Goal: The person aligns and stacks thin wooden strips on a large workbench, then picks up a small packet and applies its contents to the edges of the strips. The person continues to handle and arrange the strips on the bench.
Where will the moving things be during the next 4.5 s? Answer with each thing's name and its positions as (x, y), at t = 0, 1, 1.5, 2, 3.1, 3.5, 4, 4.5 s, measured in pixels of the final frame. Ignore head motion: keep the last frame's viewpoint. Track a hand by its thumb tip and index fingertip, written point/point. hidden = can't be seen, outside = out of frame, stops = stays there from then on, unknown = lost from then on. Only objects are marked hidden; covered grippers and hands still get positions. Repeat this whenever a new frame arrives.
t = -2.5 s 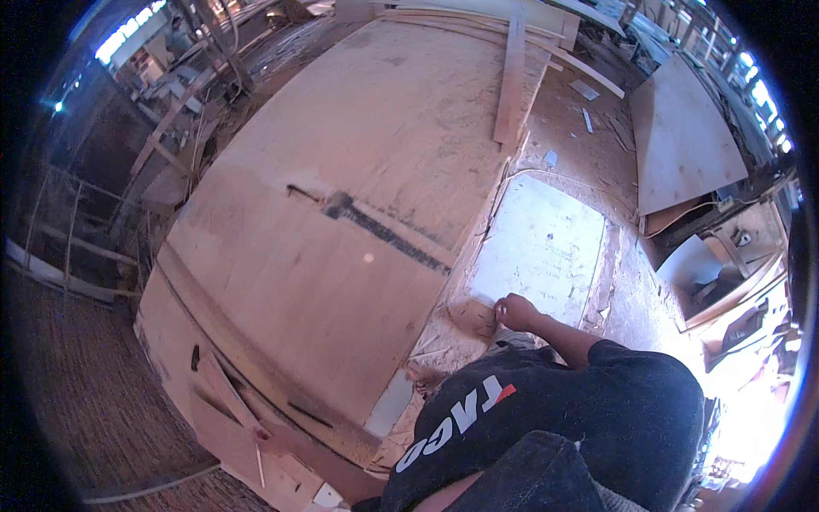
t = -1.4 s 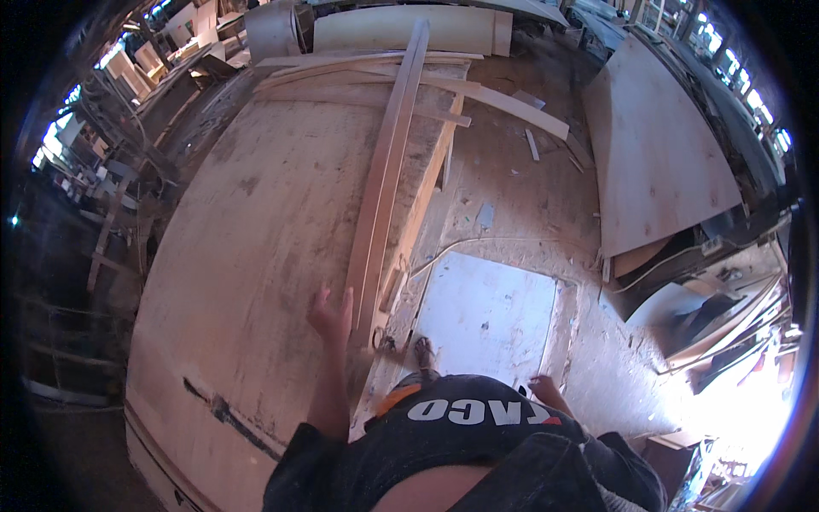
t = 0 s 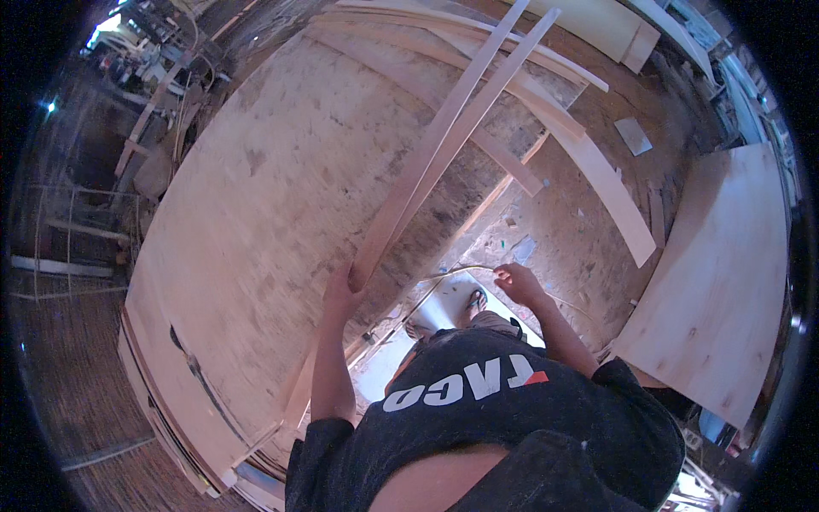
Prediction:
long thin wooden strip: (420, 156) (348, 266) (322, 304) (285, 292) (244, 451) (211, 464) (166, 413) (162, 396)
long thin wooden strip: (431, 177) (351, 260) stops
left hand: (363, 288)/(347, 260) (293, 382)/(268, 385) (341, 406)/(319, 417) (320, 461)/(303, 474) outside outside (216, 473)/(213, 475) (198, 453)/(188, 456)
right hand: (499, 281)/(499, 271) (426, 169)/(409, 153) (424, 166)/(399, 159) (361, 157)/(339, 151) (176, 418)/(171, 429) (197, 409)/(184, 411) (395, 445)/(399, 443) (405, 466)/(412, 463)

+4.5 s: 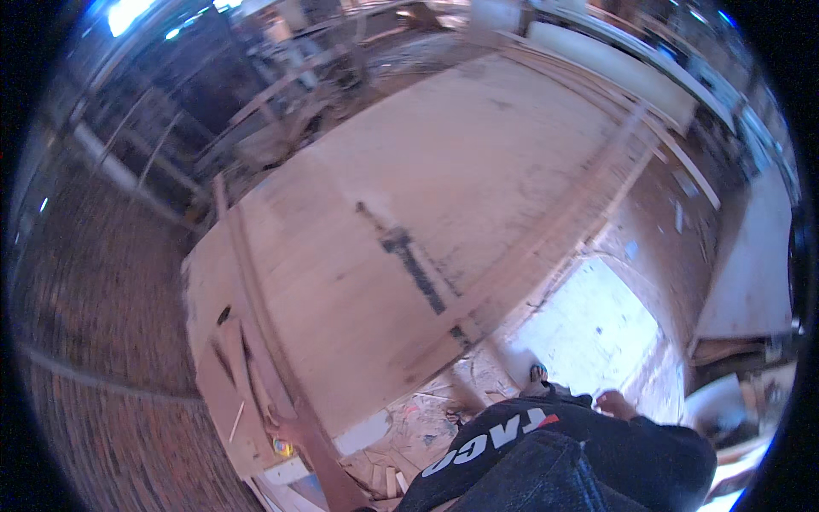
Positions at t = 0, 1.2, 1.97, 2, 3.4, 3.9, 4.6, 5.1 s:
long thin wooden strip: (251, 314) (640, 67) stops
long thin wooden strip: (557, 228) (557, 228) (557, 228) (557, 228) (561, 205) (567, 188) (599, 187) (603, 185)
orange-tan wooden strip: hidden (607, 102) (607, 102) (607, 102) (607, 102) (607, 102) (601, 90) (594, 85)
pale cream wooden strip: hidden hidden (635, 82) (635, 82) hidden hidden (625, 80) (618, 81)
left hand: (294, 403)/(268, 405) (588, 203)/(584, 196) (641, 168)/(637, 164) (642, 168)/(637, 166) (615, 154)/(604, 141) (622, 142)/(613, 132) (642, 135)/(633, 125) (646, 138)/(636, 127)
right hand: (590, 409)/(593, 406) (754, 240)/(746, 233) (712, 203)/(712, 204) (712, 200)/(711, 200) (654, 138)/(646, 119) (655, 135)/(645, 118) (649, 147)/(645, 130) (650, 141)/(645, 131)

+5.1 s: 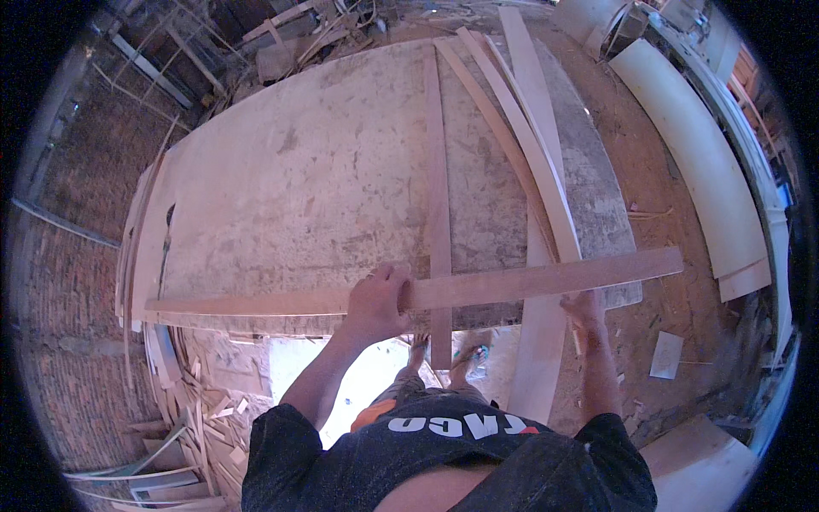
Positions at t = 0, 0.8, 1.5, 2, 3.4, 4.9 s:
long thin wooden strip: (412, 294) (400, 318) (379, 357) (397, 372) (390, 318) hidden
wide pale plywood strip: (544, 192) (544, 192) (544, 192) (544, 192) (544, 192) (641, 467)
pinkish-brown wooden strip: (438, 192) (438, 192) (438, 192) hidden (433, 163) hidden
orange-tan wooden strip: (503, 134) (536, 120) (438, 155) hidden hidden hidden
pale cream wooden strip: (531, 147) (569, 130) (444, 142) (419, 165) (419, 83) hidden
whitish wooden strip: (543, 143) (575, 133) (462, 166) (450, 186) (431, 109) hidden
left hand: (400, 312)/(404, 278) (410, 340)/(416, 312) (414, 367)/(425, 344) (421, 376)/(428, 363) (411, 322)/(422, 299) (587, 239)/(591, 267)
right hand: (564, 298)/(579, 274) (614, 246)/(619, 209) (432, 253)/(468, 230) (430, 266)/(461, 263) (529, 161)/(540, 147) outside

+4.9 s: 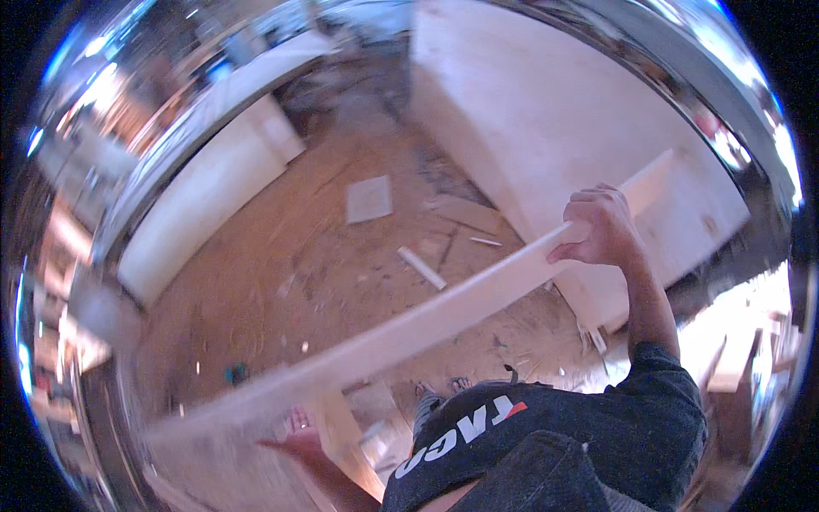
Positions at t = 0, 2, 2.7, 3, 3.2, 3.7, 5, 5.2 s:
wide pale plywood strip: (429, 323) (742, 139) (722, 160) (711, 161) (701, 170) (701, 170) hidden hidden
left hand: (263, 433)/(286, 413) (677, 215)/(674, 209) (664, 191)/(659, 198) (653, 197)/(644, 198) (628, 205)/(620, 198) (517, 330)/(518, 320) (477, 500)/(477, 505) outside
right hand: (551, 257)/(576, 225) (521, 432)/(518, 438) (523, 443)/(522, 449) (602, 461)/(600, 466) (618, 437)/(618, 441) (604, 381)/(603, 383) (470, 420)/(462, 414) (419, 421)/(408, 416)

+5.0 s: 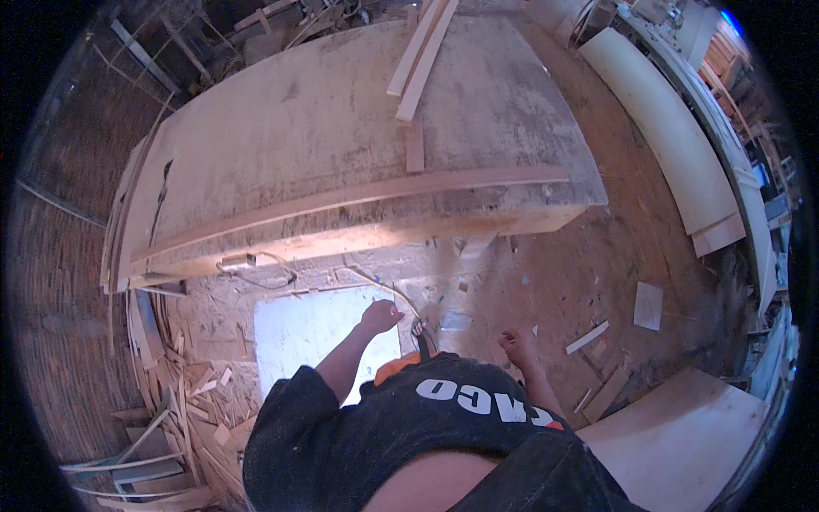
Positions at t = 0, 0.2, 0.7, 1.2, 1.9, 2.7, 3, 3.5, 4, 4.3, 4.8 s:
orange-tan wooden strip: hidden hidden hidden hidden (430, 43) (429, 68) stops
pale cream wooden strip: (412, 49) (412, 49) (412, 49) (412, 49) (424, 38) (453, 61) (456, 72) stops
whitish wooden strip: (426, 61) (426, 61) (426, 61) (426, 61) (440, 47) (473, 81) (479, 89) (483, 87) (495, 79) (490, 74) (473, 79)
left hand: (404, 316)/(393, 313) (407, 247)/(395, 246) (413, 133)/(378, 115) (412, 111)/(369, 88) (417, 113)/(386, 101) (483, 146)/(439, 131) (470, 147)/(436, 136) (392, 173)/(363, 168) (399, 171)/(371, 169) stops
right hand: (500, 341)/(505, 335) (527, 297)/(533, 289) (522, 195)/(527, 173) (523, 201)/(526, 180) (523, 203)/(528, 181) (525, 200)/(529, 179) (531, 195)/(536, 174) (486, 161)/(504, 140) (505, 151)/(517, 144) (498, 139)/(516, 127) (482, 146)/(500, 136)

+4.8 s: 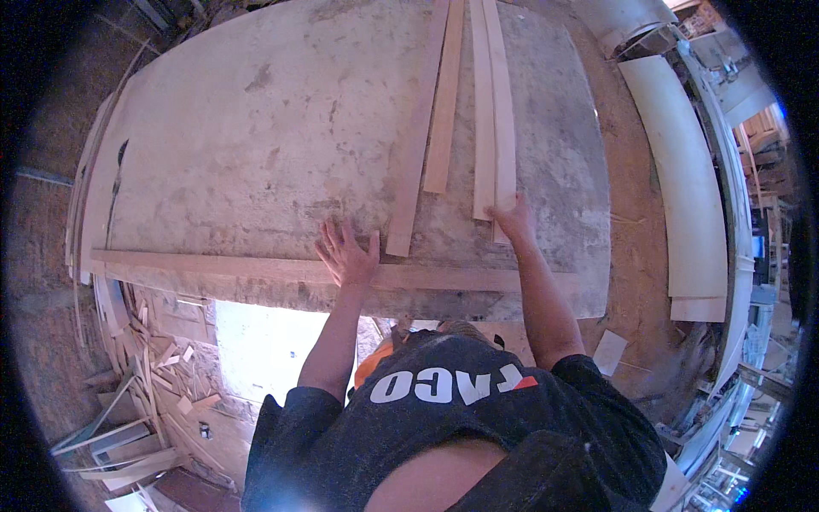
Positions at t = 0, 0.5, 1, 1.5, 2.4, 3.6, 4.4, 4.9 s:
pale cream wooden strip: (484, 102) (484, 102) (484, 102) (476, 66) (488, 77) (479, 74) (460, 69) (462, 71)
whitish wooden strip: (504, 109) (514, 97) (497, 71) (484, 68) (495, 78) (490, 74) (465, 68) (467, 69)
light brown wooden strip: (500, 122) (511, 111) (490, 83) (480, 75) (499, 85) (480, 86) (463, 76) (467, 77)
right hand: (489, 209)/(515, 196) (508, 198)/(525, 195) (485, 187)/(507, 182) (470, 188)/(501, 175) (470, 193)/(500, 186) (460, 180)/(475, 178) (427, 177)/(461, 165) (431, 179)/(465, 158)

